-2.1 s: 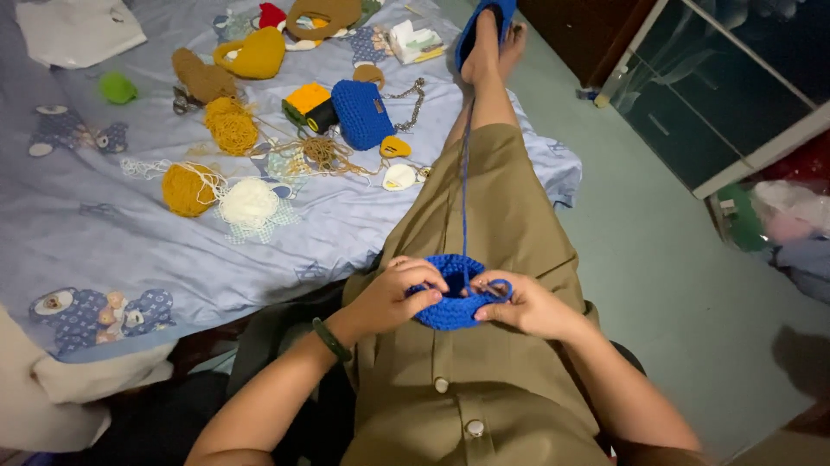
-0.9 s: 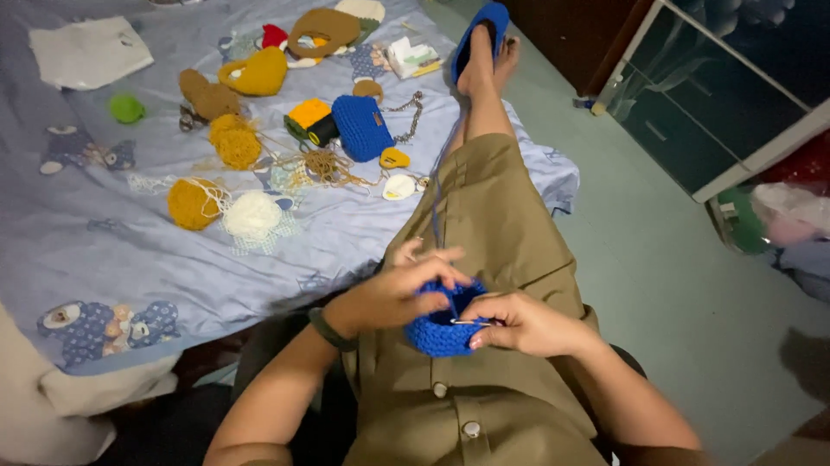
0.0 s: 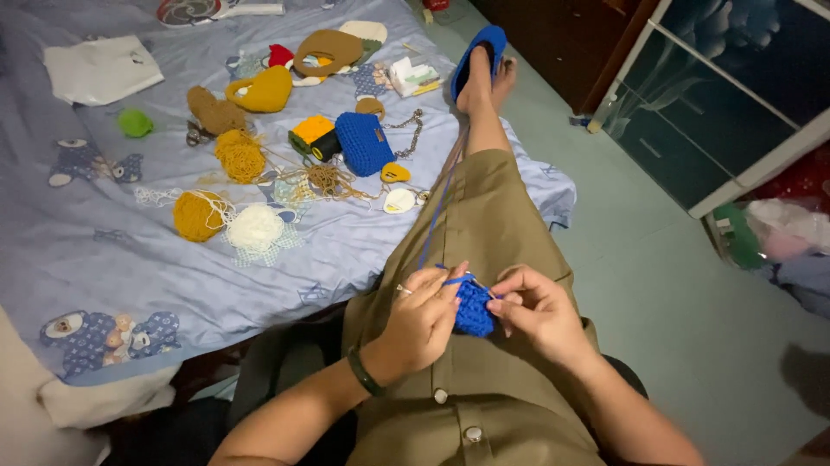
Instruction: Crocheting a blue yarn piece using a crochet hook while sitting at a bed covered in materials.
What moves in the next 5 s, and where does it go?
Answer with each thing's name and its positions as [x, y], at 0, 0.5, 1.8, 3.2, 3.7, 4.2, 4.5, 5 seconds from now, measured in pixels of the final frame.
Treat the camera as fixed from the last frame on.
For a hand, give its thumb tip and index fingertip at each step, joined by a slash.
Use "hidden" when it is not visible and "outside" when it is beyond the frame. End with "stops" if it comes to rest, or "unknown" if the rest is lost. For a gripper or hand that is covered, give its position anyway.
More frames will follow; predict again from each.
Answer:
small round blue crochet piece: [469, 308] [455, 309] [454, 312] [457, 310] [444, 310] [436, 298] [398, 273] [418, 255]
crochet hook with pink handle: [489, 293] [477, 299] [455, 311] [479, 292] [466, 306] [466, 306] [471, 287] [448, 267]
left hand: [458, 300]/[466, 268] [460, 310]/[446, 301] [469, 339]/[443, 330] [459, 322]/[459, 279] [446, 322]/[451, 291] [446, 317]/[450, 287] [438, 293]/[440, 275] [439, 273]/[428, 254]
right hand: [494, 305]/[492, 293] [489, 308]/[481, 297] [473, 318]/[454, 308] [479, 310]/[472, 289] [485, 312]/[464, 301] [512, 308]/[475, 305] [492, 306]/[458, 290] [459, 278]/[457, 262]

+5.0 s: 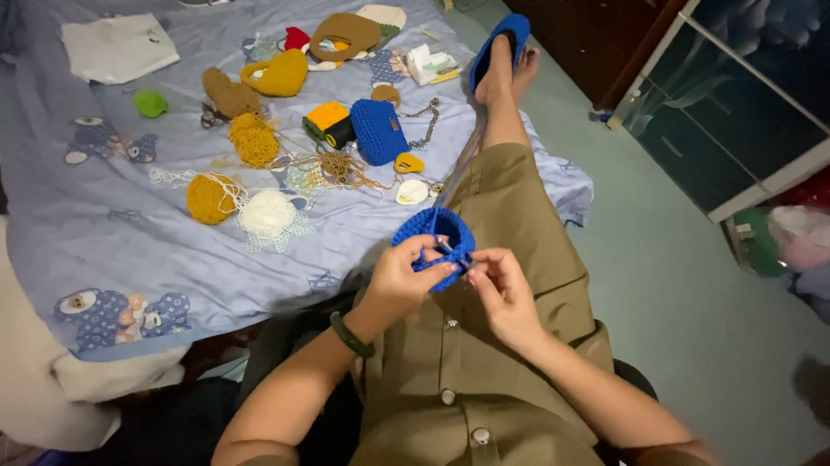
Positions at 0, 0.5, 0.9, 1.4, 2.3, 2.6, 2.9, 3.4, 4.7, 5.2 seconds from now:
small round blue crochet piece: [434, 249] [457, 293] [470, 301] [475, 306] [469, 285] [465, 310] [462, 317] [466, 320] [461, 315] [461, 310]
crochet hook with pink handle: [464, 261] [497, 297] [508, 309] [486, 293] [482, 294] [489, 293] [503, 305] [509, 309] [511, 304] [489, 304]
left hand: [454, 268]/[445, 248] [465, 306]/[473, 292] [469, 318]/[471, 302] [478, 316]/[455, 312] [485, 303]/[480, 285] [471, 313]/[453, 300] [458, 326]/[448, 311] [469, 334]/[448, 322] [461, 305]/[448, 316] [457, 298]/[451, 304]
right hand: [475, 273]/[474, 257] [527, 306]/[509, 296] [515, 321]/[496, 285] [501, 308]/[481, 289] [501, 310]/[486, 277] [517, 302]/[504, 297] [523, 311]/[519, 312] [519, 320]/[511, 317] [525, 317]/[516, 307] [505, 316]/[499, 322]

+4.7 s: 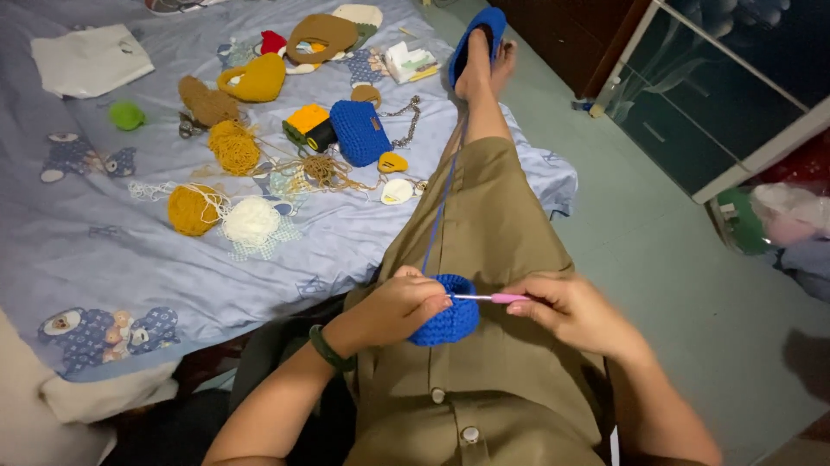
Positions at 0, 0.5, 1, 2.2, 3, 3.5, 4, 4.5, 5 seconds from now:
small round blue crochet piece: [445, 312] [444, 306] [444, 286] [447, 256] [452, 269] [410, 366] [442, 340] [426, 360] [425, 357]
crochet hook with pink handle: [493, 298] [473, 299] [465, 289] [481, 270] [492, 272] [474, 351] [504, 329] [476, 368] [477, 349]
left hand: [444, 301]/[433, 314] [439, 295]/[434, 301] [463, 316]/[457, 295] [456, 294]/[452, 270] [425, 260]/[422, 223] [457, 236]/[473, 211] [369, 264]/[381, 263] [269, 387]/[287, 384] [360, 244]/[351, 241]
right hand: [508, 310]/[498, 300] [488, 310]/[484, 316] [473, 309]/[473, 309] [467, 284]/[473, 274] [477, 276]/[486, 286] [449, 359]/[468, 361] [477, 337]/[494, 341] [455, 375]/[472, 365] [453, 354]/[489, 354]

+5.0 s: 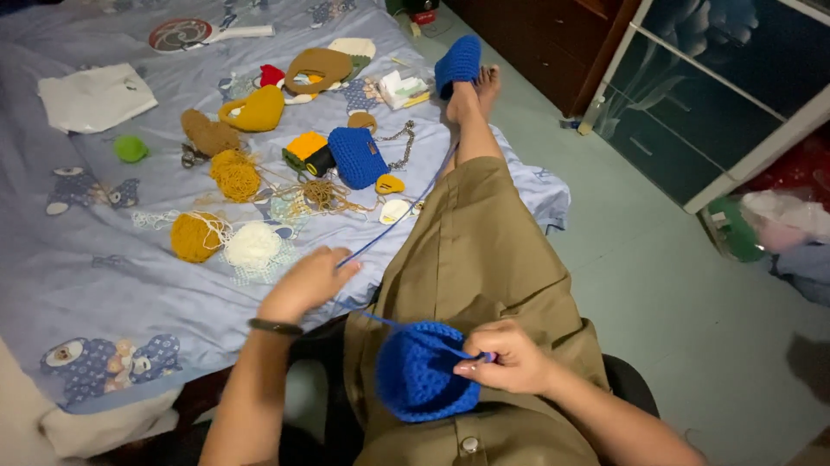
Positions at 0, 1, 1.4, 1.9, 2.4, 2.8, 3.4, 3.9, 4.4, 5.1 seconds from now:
small round blue crochet piece: [427, 371] [431, 332] [429, 312] [448, 322] [458, 261] [484, 212] [479, 203] [476, 222] [548, 210] [629, 197]
crochet hook with pink handle: [477, 361] [480, 312] [475, 294] [491, 260] [508, 222] [523, 189] [510, 186] [518, 199] hidden hidden
large oblong blue crocheted pouch: [456, 66] [456, 66] [456, 66] [384, 66] [403, 15] [412, 44] [422, 74] [425, 80] [278, 95] outside
left hand: [359, 264]/[350, 261] [371, 250]/[375, 251] [370, 190]/[373, 168] [405, 158]/[403, 155] [397, 164]/[393, 160] [439, 170]/[419, 166] [452, 190]/[441, 179] [452, 207]/[441, 189] [226, 190]/[215, 204] [266, 122]/[269, 111]
right hand: [454, 367]/[489, 366] [462, 319]/[485, 326] [459, 303]/[480, 305] [485, 339]/[498, 333] [483, 272]/[505, 271] [490, 192]/[512, 194] [482, 181]/[504, 185] [500, 193]/[503, 207] [525, 61]/[525, 53] [531, 59]/[544, 68]

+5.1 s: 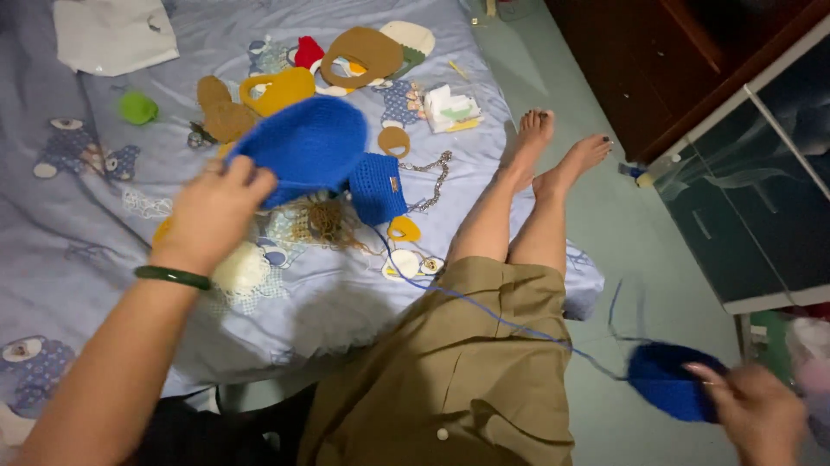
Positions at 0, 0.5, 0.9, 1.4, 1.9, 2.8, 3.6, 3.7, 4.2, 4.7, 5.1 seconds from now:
small round blue crochet piece: [677, 381] [485, 339] [525, 339] [470, 332] [485, 326] [511, 317] [503, 325] [503, 326] [505, 329] [561, 345] [794, 386]
crochet hook with pink handle: hidden [512, 325] [542, 317] [512, 313] hidden hidden [515, 281] [515, 281] [516, 287] [579, 321] [825, 367]
large oblong blue crocheted pouch: [296, 150] [492, 259] [429, 219] [465, 244] [216, 217] [470, 253] [476, 271] [472, 270] [478, 269] [414, 249] [199, 196]
left hand: [254, 196]/[260, 183] [435, 292]/[451, 287] [383, 251]/[405, 251] [401, 272]/[416, 266] [163, 214]/[174, 203] [395, 263]/[423, 254] [430, 295]/[432, 289] [434, 296]/[436, 286] [440, 306]/[441, 287] [408, 271]/[409, 270] [199, 213]/[206, 206]
right hand: [612, 163]/[624, 167] [494, 320]/[516, 313] [523, 305]/[527, 300] [495, 301]/[505, 319] [580, 130]/[593, 118] [517, 294]/[534, 288] [503, 285]/[507, 291] [503, 287]/[511, 291] [510, 301]/[509, 306] [593, 329]/[586, 324] [817, 368]/[816, 379]

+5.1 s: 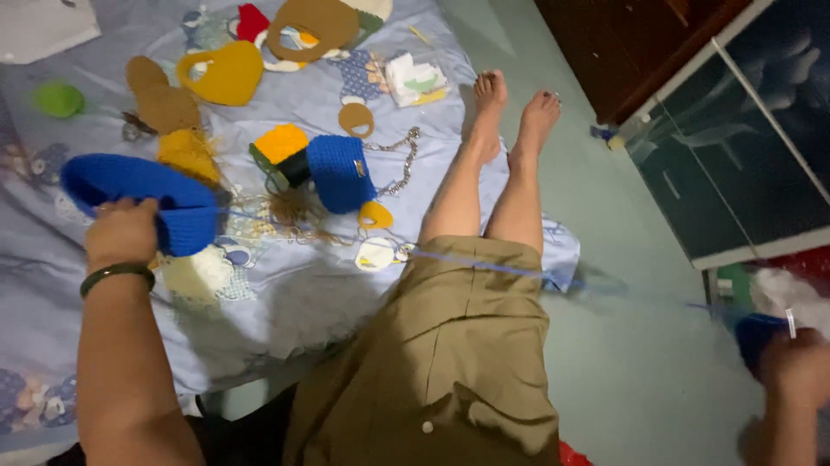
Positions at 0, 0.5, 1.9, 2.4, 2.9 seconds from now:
small round blue crochet piece: [763, 344] [547, 328] [392, 443] [392, 444] outside
crochet hook with pink handle: [791, 325] [573, 303] outside [426, 465] outside
large oblong blue crocheted pouch: [143, 201] [141, 191] [219, 293] stops
left hand: [146, 219]/[155, 210] [193, 218]/[191, 209] [315, 345]/[298, 342] [314, 382]/[313, 378] [329, 420]/[323, 377]
right hand: [785, 327]/[783, 337] [565, 318]/[557, 312] outside/[430, 465] [402, 459]/[445, 457] outside

